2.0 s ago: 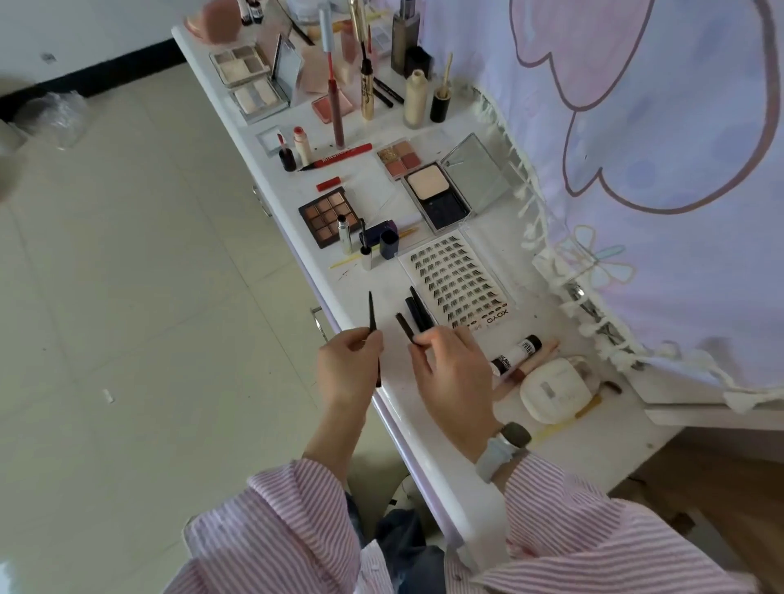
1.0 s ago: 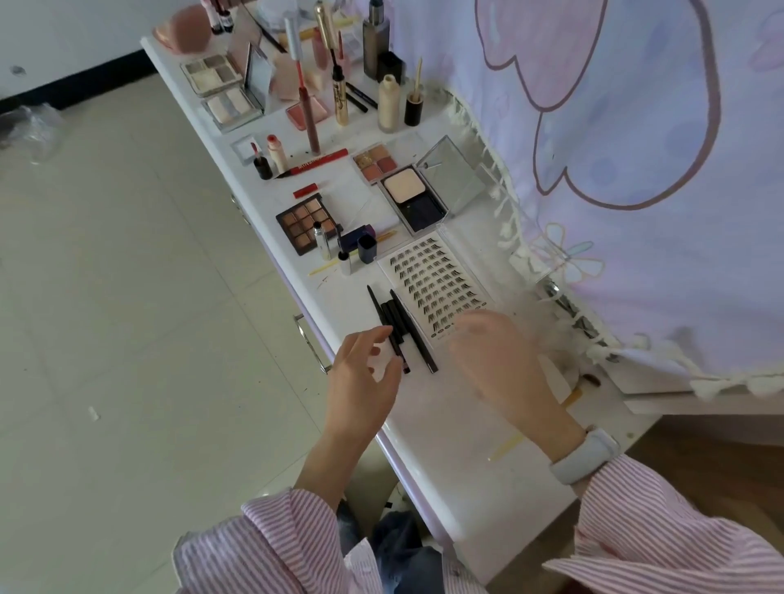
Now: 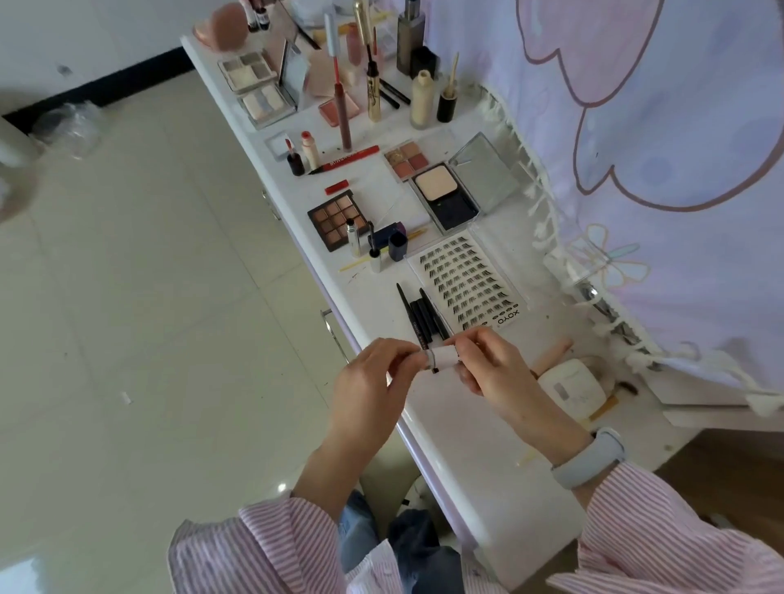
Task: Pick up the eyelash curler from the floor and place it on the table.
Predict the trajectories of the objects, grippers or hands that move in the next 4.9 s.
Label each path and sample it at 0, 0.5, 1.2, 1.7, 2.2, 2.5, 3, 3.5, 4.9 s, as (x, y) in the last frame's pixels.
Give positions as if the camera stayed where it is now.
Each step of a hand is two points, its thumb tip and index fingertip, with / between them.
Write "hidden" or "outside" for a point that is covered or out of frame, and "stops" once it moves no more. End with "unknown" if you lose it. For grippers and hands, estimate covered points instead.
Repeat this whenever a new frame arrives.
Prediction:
white lip tint tube: (446, 356) (437, 359) (452, 297) (420, 283) (391, 284) (384, 285) stops
black lip tint cap with applicator: (428, 359) (417, 363) (339, 327) (333, 301) (344, 293) (359, 290) stops
pink lip gloss tube: (555, 353) (555, 353) (555, 353) (555, 353) (555, 353) (555, 353) hidden hidden (433, 393)
pink lip gloss cap with wand: (535, 371) (535, 371) hidden hidden hidden hidden hidden (505, 384) (465, 383)
left hand: (428, 353)/(419, 349) (415, 352)/(416, 348) (332, 325)/(353, 331) (330, 297)/(350, 298) (356, 295)/(350, 285) (369, 296)/(360, 283) (385, 333)/(365, 310) (454, 408)/(400, 363) (444, 383)/(437, 390)
right hand: (453, 339)/(443, 347) (444, 338)/(436, 349) (459, 306)/(447, 299) (414, 289)/(415, 277) (389, 285)/(394, 279) (385, 292)/(392, 280) (475, 343)/(472, 327) (534, 380)/(518, 380) (467, 357)/(458, 351)

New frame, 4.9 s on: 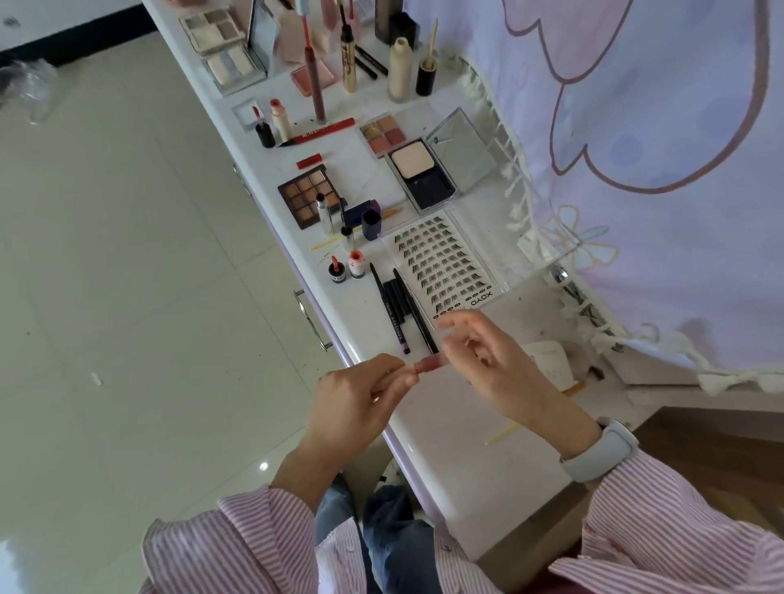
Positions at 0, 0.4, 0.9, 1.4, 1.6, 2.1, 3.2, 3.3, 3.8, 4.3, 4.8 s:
pink lip gloss tube: (402, 372) (356, 349) (320, 291) (347, 284) stops
pink lip gloss cap with wand: (430, 363) (490, 318) (406, 264) (371, 274) (374, 277) stops
white rounded cosmetic bottle: (546, 365) (546, 365) (546, 365) (546, 365) (546, 365) (546, 365) hidden hidden (506, 432) (498, 410) (507, 401)
white and rose-gold bottle cap: hidden hidden (572, 357) (572, 357) (572, 357) (572, 357) hidden hidden (455, 429) (449, 410) (453, 397)
left hand: (412, 362)/(406, 370) (344, 339)/(352, 360) (327, 293)/(345, 311) (352, 290)/(348, 277) (355, 294)/(350, 283) (354, 300)/(342, 287) (444, 432)/(440, 395) (451, 418)/(441, 370) (500, 465)/(458, 402) (442, 359)/(464, 413) (461, 390)/(466, 408)
right hand: (436, 337)/(428, 331) (500, 312)/(479, 306) (394, 280)/(390, 271) (368, 280)/(370, 271) (372, 289)/(376, 276) (368, 284)/(378, 274) (544, 399)/(525, 375) (547, 400)/(525, 364) (525, 392)/(501, 389) (515, 381)/(498, 363) (521, 371)/(506, 349)

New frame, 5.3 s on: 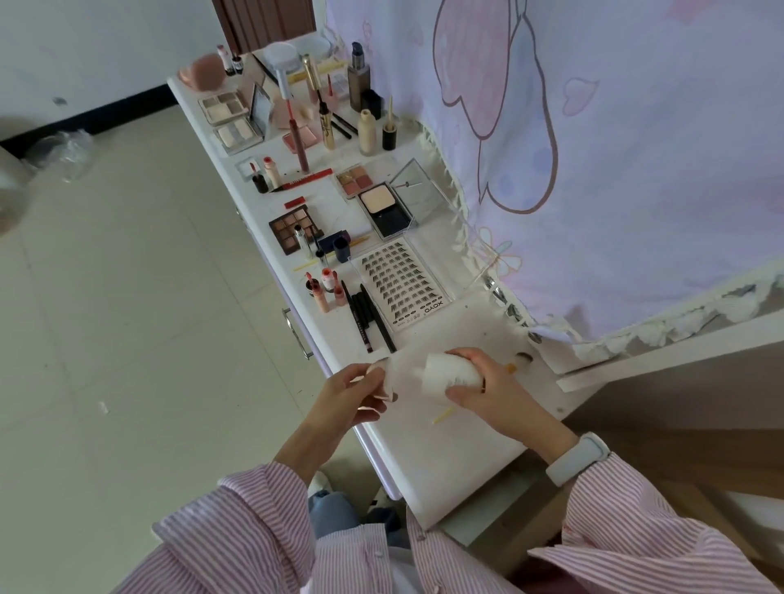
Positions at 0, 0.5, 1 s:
white rounded cosmetic bottle: (450, 376) (462, 337) (468, 338)
white and rose-gold bottle cap: (381, 378) (403, 357) (421, 358)
left hand: (381, 368)/(389, 371) (405, 351)/(399, 333) (428, 349)/(412, 342)
right hand: (442, 383)/(442, 349) (461, 333)/(473, 334) (484, 435)/(472, 400)

